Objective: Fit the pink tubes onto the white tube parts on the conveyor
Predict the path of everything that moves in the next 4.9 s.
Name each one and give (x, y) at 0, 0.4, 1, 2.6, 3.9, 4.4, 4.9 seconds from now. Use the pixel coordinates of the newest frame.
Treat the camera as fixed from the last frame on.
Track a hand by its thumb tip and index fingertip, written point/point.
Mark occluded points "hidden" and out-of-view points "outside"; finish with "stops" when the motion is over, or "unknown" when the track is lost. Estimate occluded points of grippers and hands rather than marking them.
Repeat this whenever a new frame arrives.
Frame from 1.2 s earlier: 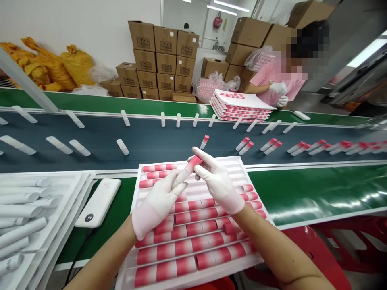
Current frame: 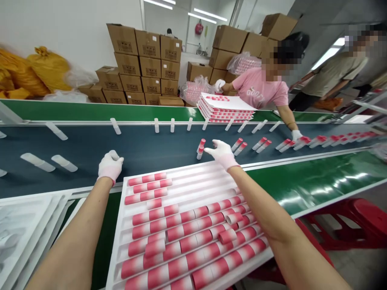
white inner tube: hidden hidden (177, 189) (184, 153) stops
pink gradient tube: hidden (244, 199) (189, 179) (196, 150) stops
white inner tube: (64, 163) (64, 163) (64, 163) hidden hidden (194, 157) (207, 159)
pink gradient tube: hidden hidden hidden hidden (172, 189) (198, 150) (215, 152)
white inner tube: (38, 162) (38, 162) (38, 162) (38, 162) (38, 162) (80, 158) (125, 153)
right hand: (207, 152)/(209, 146) (243, 195)/(231, 191) (190, 176)/(183, 167) (190, 152)/(191, 143) (170, 192)/(166, 181) (197, 150)/(200, 148) (219, 219)/(208, 213)

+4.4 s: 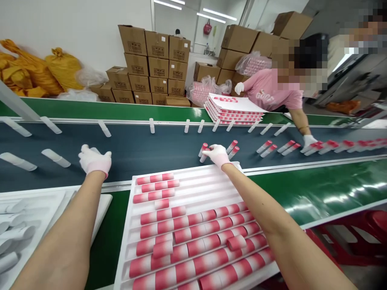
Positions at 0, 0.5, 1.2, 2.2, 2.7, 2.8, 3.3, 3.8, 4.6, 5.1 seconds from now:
white inner tube: (203, 158) (262, 167) stops
pink gradient tube: (207, 151) (228, 154) stops
white inner tube: (109, 162) (143, 160) (191, 205) (178, 196) (171, 181) (179, 161) (212, 156) stops
pink gradient tube: hidden (222, 213) (204, 188) (183, 188) (175, 178) (189, 149) (217, 150) stops
white inner tube: (56, 158) (56, 158) (56, 158) (56, 158) (56, 158) (56, 158) (98, 154) (190, 185) (189, 171) (213, 162)
pink gradient tube: hidden hidden hidden hidden hidden hidden (231, 207) (236, 206) (205, 163) (218, 156)
white inner tube: (18, 162) (18, 162) (18, 162) (18, 162) (18, 162) (18, 162) (18, 162) (18, 162) (18, 162) (74, 153)
right hand: (205, 151)/(208, 149) (227, 223)/(216, 216) (202, 190)/(191, 174) (174, 199)/(167, 176) (172, 176)/(170, 167) (185, 152)/(184, 146) (203, 172)/(202, 162) (229, 203)/(221, 195) (198, 162)/(197, 161) (219, 153)/(221, 147)

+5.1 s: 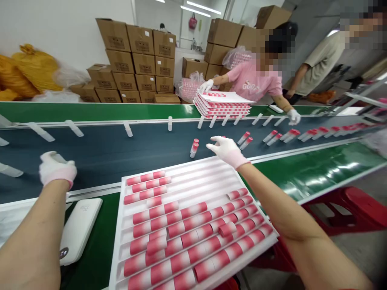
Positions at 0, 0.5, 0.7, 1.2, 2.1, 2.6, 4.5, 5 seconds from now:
white inner tube: (54, 158) (100, 156) (165, 189) (181, 198) (147, 204) (123, 208) (193, 166) (193, 166)
pink gradient tube: (233, 195) (231, 196) (217, 181) (191, 183) (160, 188) (138, 192) (194, 159) (194, 159)
pink gradient tube: hidden hidden hidden hidden hidden hidden (219, 214) (207, 197)
left hand: (79, 164)/(56, 157) (101, 145)/(99, 150) (160, 168)/(160, 163) (189, 193)/(187, 197) unknown
right hand: (208, 148)/(210, 142) (229, 197)/(228, 197) (213, 182)/(215, 177) (193, 190)/(180, 175) unknown

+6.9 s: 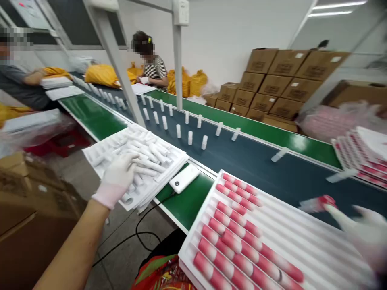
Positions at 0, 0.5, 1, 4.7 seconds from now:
pink gradient tube: hidden outside outside (302, 247)

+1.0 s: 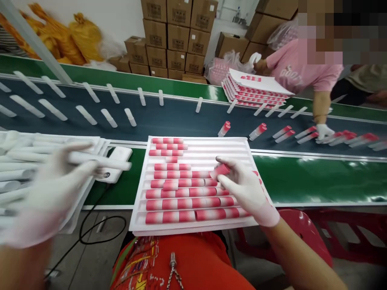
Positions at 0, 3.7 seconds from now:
pink gradient tube: (220, 171) (204, 159)
right hand: (217, 175)/(214, 160) (208, 144)/(203, 153)

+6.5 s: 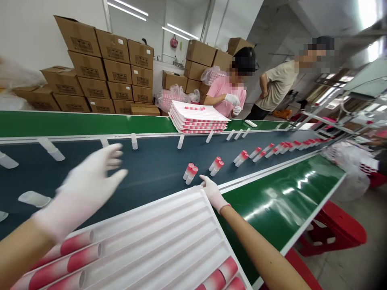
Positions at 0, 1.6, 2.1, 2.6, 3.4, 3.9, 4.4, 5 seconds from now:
white inner tube: hidden (112, 180) (110, 221) outside (104, 224) stops
pink gradient tube: hidden (209, 181) (152, 204) hidden (48, 260) stops
white inner tube: hidden (56, 202) (56, 202) (56, 202) (93, 184) outside outside (170, 178)
pink gradient tube: hidden hidden hidden hidden hidden outside hidden (175, 170)
white inner tube: hidden outside outside outside outside outside outside (57, 196)
left hand: (135, 166)/(132, 147) (118, 175)/(107, 165) (111, 235)/(132, 213) outside (107, 185)/(107, 179) outside/(81, 257) outside/(122, 274) (82, 196)/(56, 172)
right hand: (196, 186)/(198, 177) (207, 172)/(207, 177) (157, 206)/(152, 187) outside (133, 219)/(137, 198) outside/(116, 258) outside/(81, 268) (174, 170)/(175, 166)

